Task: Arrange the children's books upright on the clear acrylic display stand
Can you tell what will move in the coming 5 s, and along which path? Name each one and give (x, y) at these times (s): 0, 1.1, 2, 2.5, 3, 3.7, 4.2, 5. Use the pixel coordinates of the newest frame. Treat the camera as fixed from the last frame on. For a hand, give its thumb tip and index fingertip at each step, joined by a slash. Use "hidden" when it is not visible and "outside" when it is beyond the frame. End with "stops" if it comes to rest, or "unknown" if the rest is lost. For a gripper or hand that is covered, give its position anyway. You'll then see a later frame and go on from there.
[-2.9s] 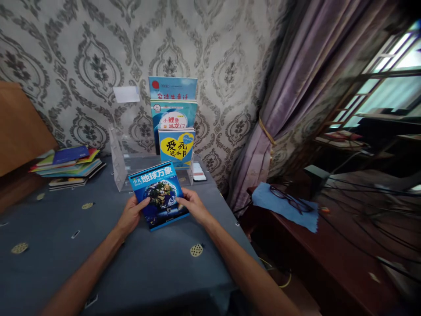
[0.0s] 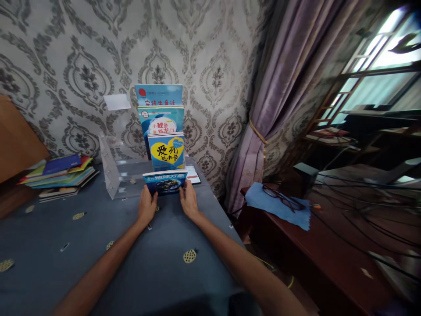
blue book with Earth cover: (166, 183) (171, 165) (167, 166) (170, 170) stops
right hand: (181, 187)/(179, 183) (185, 170)/(185, 165) (183, 171)/(180, 167) (185, 172)/(183, 167) (185, 168)/(184, 162) (185, 167)/(184, 159) (182, 165)/(183, 157) (181, 156)/(184, 144)

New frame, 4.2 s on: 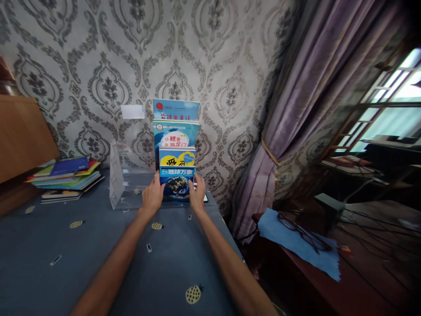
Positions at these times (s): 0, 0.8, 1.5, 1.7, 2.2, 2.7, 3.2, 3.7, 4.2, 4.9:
left hand: (163, 184)/(159, 173) (163, 173)/(158, 160) (162, 172)/(160, 157) (162, 172)/(160, 158) (161, 172)/(161, 159) (161, 172)/(161, 159) (161, 176)/(160, 163) (159, 184)/(155, 175) (162, 189)/(159, 176) (161, 190)/(158, 176)
right hand: (190, 180)/(191, 172) (190, 172)/(194, 159) (190, 172)/(193, 160) (190, 172)/(193, 159) (190, 172)/(192, 160) (191, 172)/(192, 161) (192, 175)/(192, 162) (193, 182)/(193, 174) (193, 184)/(189, 177) (193, 184)/(190, 176)

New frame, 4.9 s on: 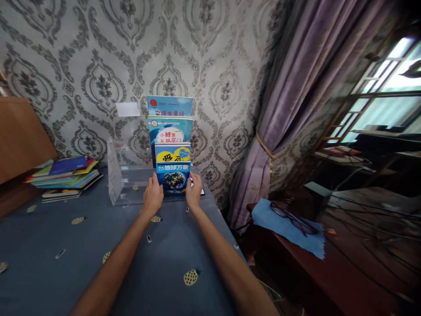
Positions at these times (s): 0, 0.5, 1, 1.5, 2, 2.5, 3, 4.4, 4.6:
thin blue booklet with QR code: (68, 164) (68, 164) (68, 164) (68, 164) (68, 164) (68, 163) (67, 166) (69, 216) (70, 217)
left hand: (159, 184)/(156, 172) (159, 184)/(153, 172) (161, 188)/(157, 177) (157, 193)/(156, 179) (98, 200)/(102, 197) (82, 175)/(78, 172) (77, 180)/(76, 177) (71, 203)/(63, 200) (71, 205)/(62, 202)
right hand: (189, 178)/(187, 171) (190, 177)/(187, 171) (191, 182)/(190, 176) (189, 189)/(188, 183) (163, 218)/(159, 217) (159, 222)/(153, 223) stops

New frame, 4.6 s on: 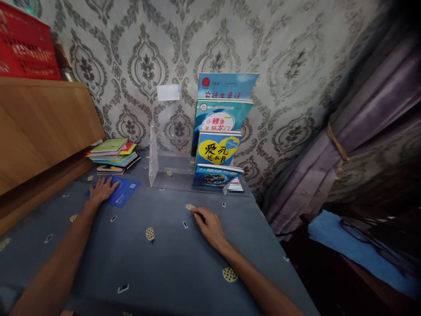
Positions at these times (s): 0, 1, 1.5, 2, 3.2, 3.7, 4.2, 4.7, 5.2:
thin blue booklet with QR code: (117, 190) (128, 207) (141, 212) (155, 216) (191, 220) (213, 225) stops
left hand: (117, 181)/(111, 177) (127, 195)/(122, 188) (138, 200)/(129, 193) (158, 209)/(149, 201) (174, 215)/(166, 206) (192, 217)/(189, 210) (191, 215)/(193, 210) (193, 215)/(193, 210) (203, 220)/(206, 211)
right hand: (195, 214)/(189, 213) (193, 216)/(187, 214) (193, 217)/(187, 215) (193, 218)/(186, 216) (186, 230)/(182, 224) (196, 220)/(190, 212) (194, 222)/(193, 207) (201, 222)/(209, 206) (211, 222)/(218, 207)

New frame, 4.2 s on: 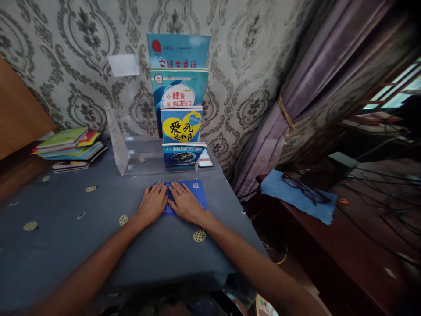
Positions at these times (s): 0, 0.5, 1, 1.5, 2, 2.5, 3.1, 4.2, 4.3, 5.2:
left hand: (166, 194)/(168, 189) (167, 194)/(168, 190) (177, 197)/(179, 188) (171, 194)/(173, 186) (152, 194)/(159, 189) (142, 214)/(152, 215) (145, 221)/(157, 222) (180, 212)/(189, 215) stops
right hand: (169, 200)/(168, 187) (175, 199)/(183, 183) (184, 197)/(191, 183) (184, 196)/(191, 183) (183, 196)/(190, 182) (184, 195)/(190, 183) (184, 196)/(190, 183) (205, 189)/(195, 179) (206, 192)/(196, 182) (205, 224)/(194, 213)

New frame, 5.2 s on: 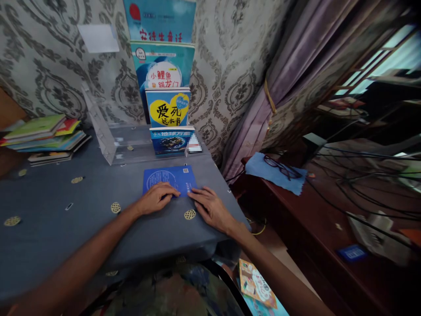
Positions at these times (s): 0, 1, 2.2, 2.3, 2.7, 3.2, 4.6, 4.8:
thin blue booklet with QR code: (170, 182) (169, 183) (166, 182) (166, 182) (164, 182) (164, 182) (172, 169) (172, 164)
left hand: (172, 195)/(180, 197) (157, 171)/(155, 170) (156, 174)/(158, 166) (157, 174)/(158, 166) (157, 174)/(158, 166) (150, 161)/(149, 156) (160, 163)/(162, 160) (160, 157)/(160, 156)
right hand: (196, 203)/(185, 195) (167, 211)/(161, 205) (163, 174)/(164, 163) (167, 172)/(171, 162) (167, 187)/(170, 173) (167, 191)/(171, 177) (186, 163)/(185, 161) (187, 159)/(186, 156)

